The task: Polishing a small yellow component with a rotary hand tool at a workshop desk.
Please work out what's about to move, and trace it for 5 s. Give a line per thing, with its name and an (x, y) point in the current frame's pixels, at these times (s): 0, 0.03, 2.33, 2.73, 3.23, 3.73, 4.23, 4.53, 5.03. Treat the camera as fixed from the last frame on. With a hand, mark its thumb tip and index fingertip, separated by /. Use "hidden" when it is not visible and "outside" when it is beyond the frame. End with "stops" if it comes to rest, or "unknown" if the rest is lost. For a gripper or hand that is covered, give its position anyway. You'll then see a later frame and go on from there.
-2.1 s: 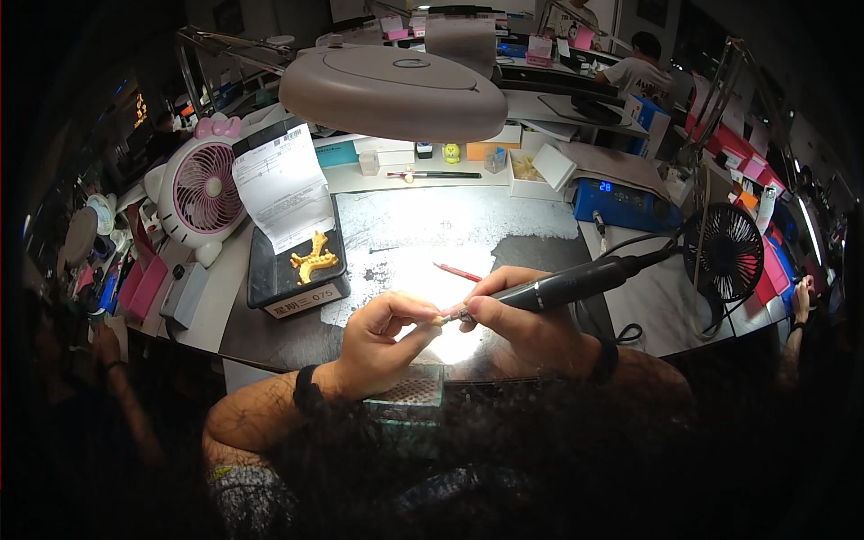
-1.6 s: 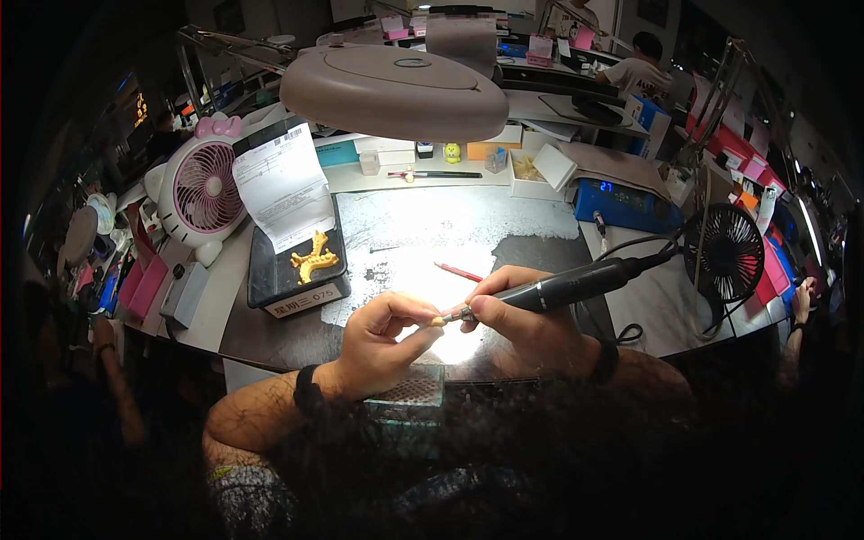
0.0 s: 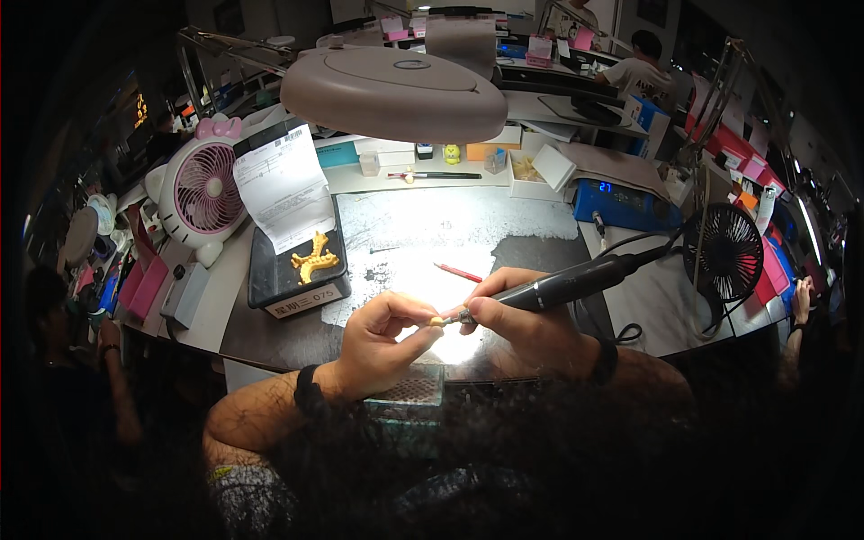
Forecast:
black rotary hand tool: hidden hidden (556, 292) (557, 293) (557, 295) (557, 297) (535, 314) (523, 329) (521, 320)

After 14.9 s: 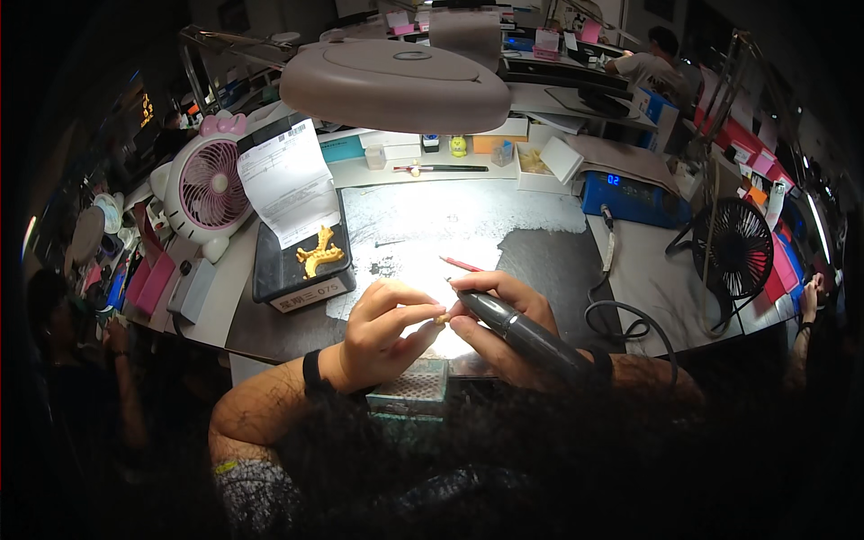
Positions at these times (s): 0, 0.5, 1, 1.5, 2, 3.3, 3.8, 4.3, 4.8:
black rotary hand tool: (520, 331) (527, 324) (525, 327) (522, 328) (522, 329) (555, 296) (564, 290) stops
right hand: (456, 325)/(456, 287) (458, 320)/(460, 286) (460, 319)/(458, 285) (464, 323)/(459, 287) (463, 325)/(457, 287) (478, 279)/(471, 255) (485, 299)/(480, 288) (480, 307)/(475, 300) (478, 306)/(475, 302)

